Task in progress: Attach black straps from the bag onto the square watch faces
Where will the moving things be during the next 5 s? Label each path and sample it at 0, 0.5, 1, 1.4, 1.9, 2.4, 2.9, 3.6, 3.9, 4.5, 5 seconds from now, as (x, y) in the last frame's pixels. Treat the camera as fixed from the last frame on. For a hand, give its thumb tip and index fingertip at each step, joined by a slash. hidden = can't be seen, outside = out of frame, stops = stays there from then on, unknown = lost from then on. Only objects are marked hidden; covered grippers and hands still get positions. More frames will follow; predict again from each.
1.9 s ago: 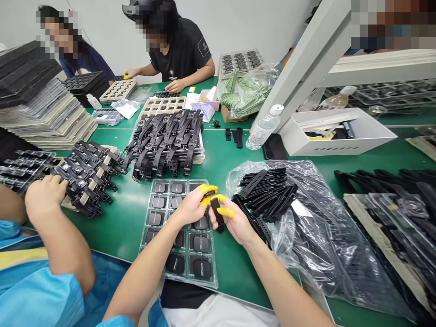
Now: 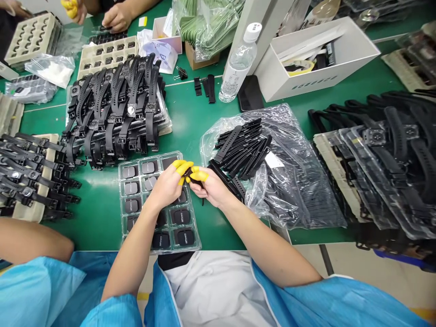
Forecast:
square black watch face: (187, 172) (189, 173) (176, 173) (142, 162) (136, 162) (176, 169) (182, 173) (181, 173) (182, 174) (169, 167) (182, 174)
long black watch strap: (198, 183) (202, 189) (198, 182) (168, 174) (167, 180) (186, 188) (187, 189) (189, 192) (189, 192) (181, 190) (189, 196)
black buckle strap: hidden hidden hidden hidden (192, 174) (188, 180) (192, 183) (197, 185) (197, 188) (197, 182) (196, 188)
left hand: (180, 177)/(193, 163) (187, 179)/(193, 166) (185, 173)/(186, 167) (151, 157)/(145, 159) (147, 155)/(140, 158) (178, 171)/(182, 159) (175, 178)/(189, 163) (175, 177)/(190, 164) (175, 178)/(192, 165) (171, 171)/(179, 161) (175, 179)/(190, 167)
right hand: (190, 175)/(192, 177) (190, 177)/(195, 178) (190, 165)/(191, 177) (178, 178)/(183, 189) (183, 178)/(191, 181) (178, 179)/(186, 183) (181, 178)/(188, 183) (182, 177)/(190, 180) (181, 180)/(188, 184) (184, 173)/(190, 177) (182, 179)/(187, 184)

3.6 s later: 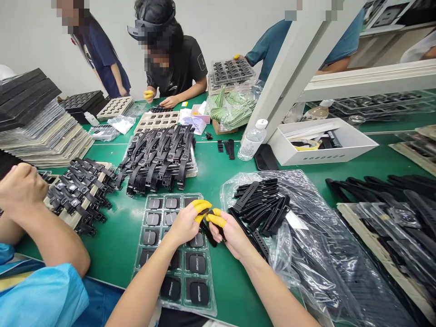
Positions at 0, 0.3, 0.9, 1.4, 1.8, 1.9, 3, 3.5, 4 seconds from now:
square black watch face: (204, 213) (205, 214) (194, 204) (205, 214) (204, 213) (204, 213) (207, 215) (206, 215) hidden
left hand: (197, 216)/(213, 206) (197, 216)/(215, 207) (195, 208)/(204, 201) (196, 217)/(213, 209) stops

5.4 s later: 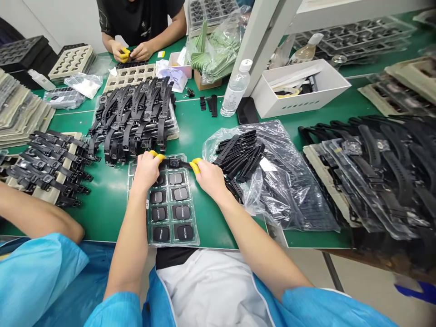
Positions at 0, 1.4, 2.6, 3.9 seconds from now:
square black watch face: hidden (162, 164) (186, 171) (186, 173)
long black watch strap: hidden (222, 173) (200, 184) (199, 187)
left hand: (155, 163)/(164, 159) (168, 162)/(167, 161) (185, 175)/(194, 163) (183, 176)/(193, 171)
right hand: (193, 166)/(192, 165) (231, 152)/(221, 160) (191, 167)/(193, 172) (189, 170)/(192, 170)

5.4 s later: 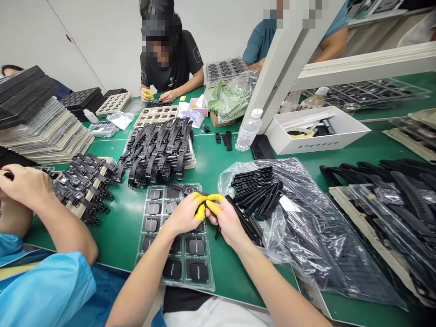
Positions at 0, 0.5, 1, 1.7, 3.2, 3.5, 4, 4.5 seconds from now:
square black watch face: (203, 203) (203, 203) (203, 203) (202, 203) (201, 201) (197, 195) (155, 181) (200, 201)
long black watch strap: (217, 221) (216, 222) (214, 221) (213, 218) (213, 207) (216, 203) (182, 195) (208, 224)
left hand: (201, 208)/(210, 201) (200, 209)/(209, 204) (200, 208)/(208, 208) (200, 206)/(210, 203) (200, 207)/(208, 200) (200, 201)/(204, 189) (165, 179)/(162, 180) (197, 205)/(208, 194)
right hand: (206, 200)/(208, 200) (205, 201)/(208, 200) (204, 202)/(207, 201) (204, 201)/(207, 200) (206, 199)/(208, 197) (210, 194)/(211, 193) (200, 206)/(201, 213) (201, 207)/(203, 210)

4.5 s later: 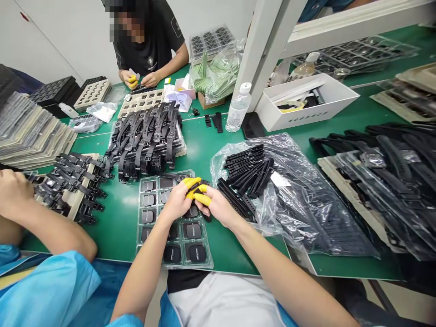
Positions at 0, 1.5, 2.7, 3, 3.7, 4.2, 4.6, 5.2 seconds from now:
square black watch face: (193, 188) (197, 187) (195, 188) (188, 180) (166, 181) stops
long black watch strap: (202, 209) (202, 207) (204, 208) (173, 179) hidden hidden (150, 179) (150, 179)
black buckle strap: (203, 196) (207, 192) (206, 196) (201, 185) (179, 182) stops
long black watch strap: hidden hidden hidden hidden hidden hidden (222, 181) (222, 194)
left hand: (190, 193)/(201, 180) (194, 191)/(204, 180) (196, 194)/(204, 182) (185, 186)/(190, 170) (152, 181)/(158, 180) (151, 184)/(151, 182) (147, 190)/(148, 184) (147, 188)/(145, 189)
right hand: (193, 194)/(197, 196) (198, 191)/(203, 193) (198, 190)/(201, 193) (196, 191)/(197, 190) (221, 184)/(220, 180) (220, 184)/(221, 183) (219, 181)/(220, 175) (222, 176)/(214, 179)

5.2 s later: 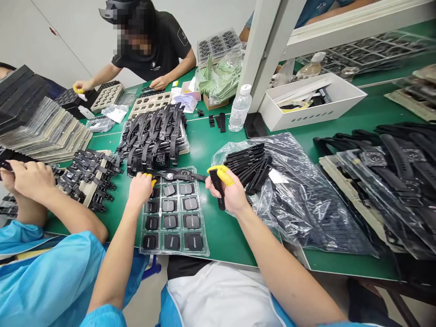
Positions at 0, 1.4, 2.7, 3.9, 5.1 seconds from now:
square black watch face: (150, 183) (194, 183) (195, 183) (174, 173) (192, 184)
long black watch strap: (217, 186) (206, 195) (205, 191) (189, 193) (197, 203)
left hand: (152, 182)/(151, 184) (191, 187)/(201, 178) (195, 187)/(200, 177) (181, 171)/(174, 171) (191, 186)/(198, 178)
right hand: (217, 169)/(211, 173) (195, 184)/(197, 189) (198, 178)/(202, 179) (200, 184)/(201, 195) (197, 185)/(201, 188)

